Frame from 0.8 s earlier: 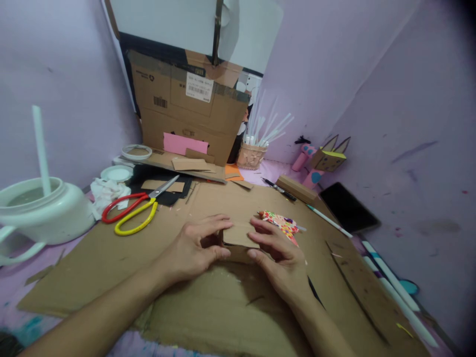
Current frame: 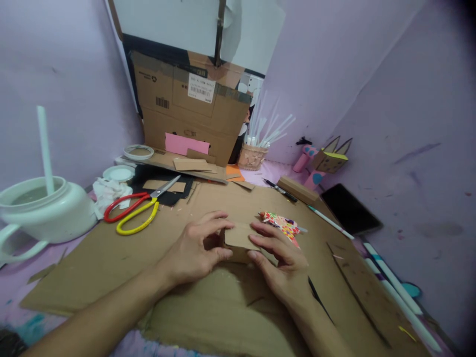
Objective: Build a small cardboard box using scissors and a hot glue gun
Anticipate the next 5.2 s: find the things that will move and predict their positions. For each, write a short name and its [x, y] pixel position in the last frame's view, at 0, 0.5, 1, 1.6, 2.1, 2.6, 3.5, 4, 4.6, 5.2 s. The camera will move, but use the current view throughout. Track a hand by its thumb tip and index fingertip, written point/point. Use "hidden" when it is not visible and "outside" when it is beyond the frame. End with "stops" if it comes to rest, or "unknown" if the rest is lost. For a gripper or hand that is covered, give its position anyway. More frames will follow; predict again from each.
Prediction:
small cardboard box: [241, 242] [240, 243] [240, 244] [234, 244] [235, 247] [234, 247] [242, 241] [241, 247] [235, 251] [233, 252]
left hand: [228, 249]/[235, 228] [229, 252]/[235, 232] [229, 253]/[235, 233] [216, 245]/[226, 215] [221, 252]/[229, 235] [224, 247]/[225, 233] [236, 224]/[232, 227] [235, 241]/[236, 226] [231, 253]/[239, 223] [227, 251]/[236, 223]
right hand: [252, 250]/[249, 239] [251, 252]/[248, 244] [248, 256]/[240, 253] [250, 256]/[242, 255] [250, 258]/[248, 259] [239, 266]/[246, 257] [246, 252]/[256, 226] [249, 259]/[257, 233] [244, 261]/[248, 238] [245, 262]/[246, 239]

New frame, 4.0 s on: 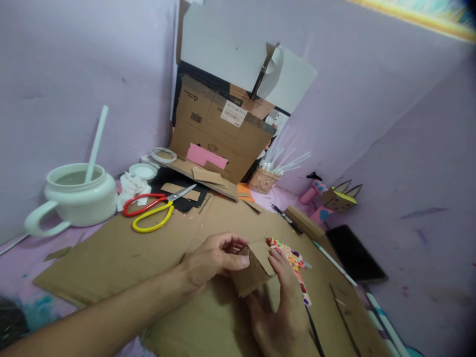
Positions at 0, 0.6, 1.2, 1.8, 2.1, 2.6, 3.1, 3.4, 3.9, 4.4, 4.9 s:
small cardboard box: [252, 269] [246, 272] [245, 272] [247, 271] [248, 271] [245, 272] [249, 270] [261, 262] [257, 265] [253, 268] [248, 273]
left hand: [252, 262]/[249, 246] [247, 272]/[253, 243] [243, 270]/[250, 243] [238, 270]/[256, 242] [233, 255]/[255, 241] [241, 265]/[253, 243] [243, 268]/[253, 240] [231, 243]/[234, 224] [227, 231]/[221, 235] [226, 220]/[207, 242] [244, 278]/[252, 263]
right hand: [256, 283]/[270, 258] [251, 284]/[261, 261] [252, 285]/[259, 262] [252, 285]/[265, 263] [252, 284]/[267, 261] [252, 286]/[263, 263] [252, 283]/[267, 260] [262, 278]/[283, 254] [260, 280]/[277, 254] [257, 282]/[272, 256] [254, 286]/[255, 258]

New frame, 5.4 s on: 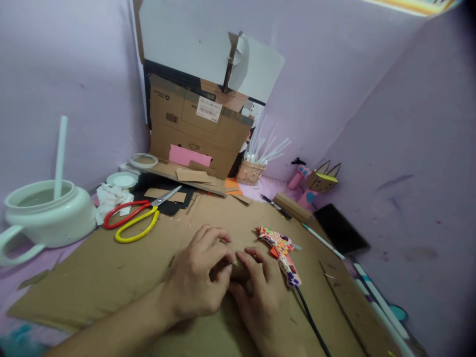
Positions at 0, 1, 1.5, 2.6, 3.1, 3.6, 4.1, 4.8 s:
small cardboard box: [238, 271] [235, 249] [238, 254] [240, 264] [230, 259] [220, 240] [221, 244] [224, 246]
colorful patterned hot glue gun: [279, 244] [279, 244] [279, 244] [279, 244] [279, 244] [274, 246] [271, 249] [266, 264]
left hand: [224, 265]/[233, 267] [232, 264]/[225, 221] [229, 258]/[234, 237] [233, 273]/[230, 235] [228, 256]/[222, 233] [218, 235]/[210, 218] [222, 242]/[215, 222] [223, 247]/[221, 226]
right hand: [240, 273]/[238, 255] [232, 266]/[240, 248] [240, 261]/[247, 244] [245, 268]/[250, 245] [250, 256]/[254, 231] [270, 263]/[279, 266] [264, 270]/[261, 262] [261, 282]/[258, 258]

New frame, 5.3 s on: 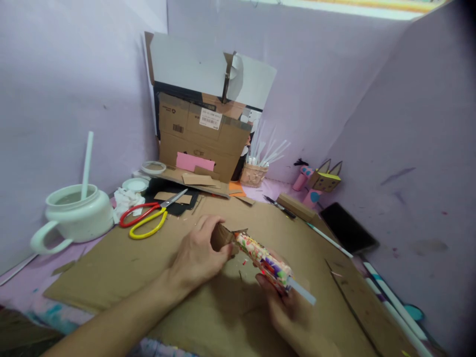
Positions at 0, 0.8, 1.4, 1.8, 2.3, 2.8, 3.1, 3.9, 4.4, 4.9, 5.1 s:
small cardboard box: [226, 240] [226, 241] [226, 240] [227, 240] [231, 243] [235, 247] [240, 248] [246, 253] [251, 244] stops
colorful patterned hot glue gun: [266, 261] [267, 264] [268, 264] [267, 263] [292, 243] [276, 237] stops
left hand: [226, 242]/[225, 222] [226, 242]/[227, 223] [226, 243]/[226, 222] [226, 242]/[226, 221] [227, 244]/[224, 222] [230, 254]/[228, 228] [234, 256]/[230, 229] [245, 274]/[243, 223] [238, 245]/[229, 219] [237, 257]/[231, 222] [238, 258]/[230, 221]
right hand: [261, 274]/[258, 251] [265, 277]/[258, 251] [266, 277]/[260, 251] [267, 276]/[261, 251] [280, 254]/[277, 252] [274, 240]/[283, 249] [252, 243]/[251, 225] [253, 246]/[248, 237] [250, 250]/[255, 230] stops

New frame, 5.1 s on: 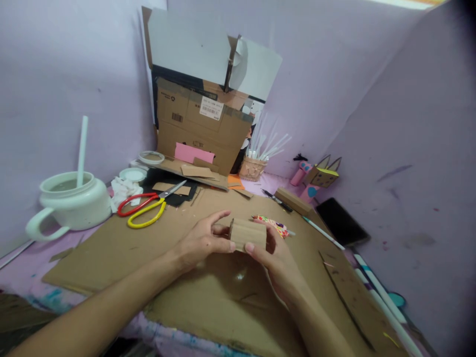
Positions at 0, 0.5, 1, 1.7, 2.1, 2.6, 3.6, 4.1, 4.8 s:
small cardboard box: [248, 236] [248, 239] [249, 239] [242, 252] [242, 241] [241, 238] stops
left hand: [236, 248]/[229, 213] [235, 252]/[229, 211] [240, 248]/[234, 213] [236, 264]/[241, 228] [243, 248]/[237, 225] [235, 251]/[232, 222] [234, 253]/[233, 220] [236, 251]/[234, 222] [237, 250]/[234, 224]
right hand: [246, 243]/[253, 222] [245, 254]/[254, 220] [254, 246]/[254, 220] [255, 244]/[250, 224] [249, 247]/[253, 230] [245, 250]/[245, 240] [237, 252]/[243, 240] stops

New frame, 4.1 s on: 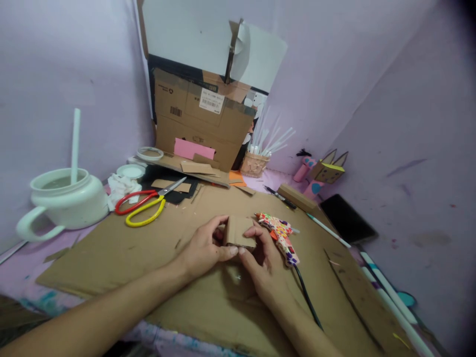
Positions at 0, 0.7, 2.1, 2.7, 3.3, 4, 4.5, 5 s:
small cardboard box: [240, 235] [241, 236] [240, 239] [236, 238] [232, 250] [231, 251] [237, 232] [247, 235]
left hand: [239, 250]/[236, 220] [240, 250]/[236, 222] [216, 216]/[213, 213] [213, 203]/[211, 223] [221, 207]/[228, 196] [227, 214]/[227, 199] [231, 247]/[231, 205] [233, 242]/[232, 208]
right hand: [242, 249]/[245, 238] [242, 249]/[246, 239] [244, 253]/[247, 239] [234, 262]/[250, 217] [236, 269]/[235, 222] [239, 265]/[231, 221] [255, 252]/[276, 209] [255, 253]/[260, 218]

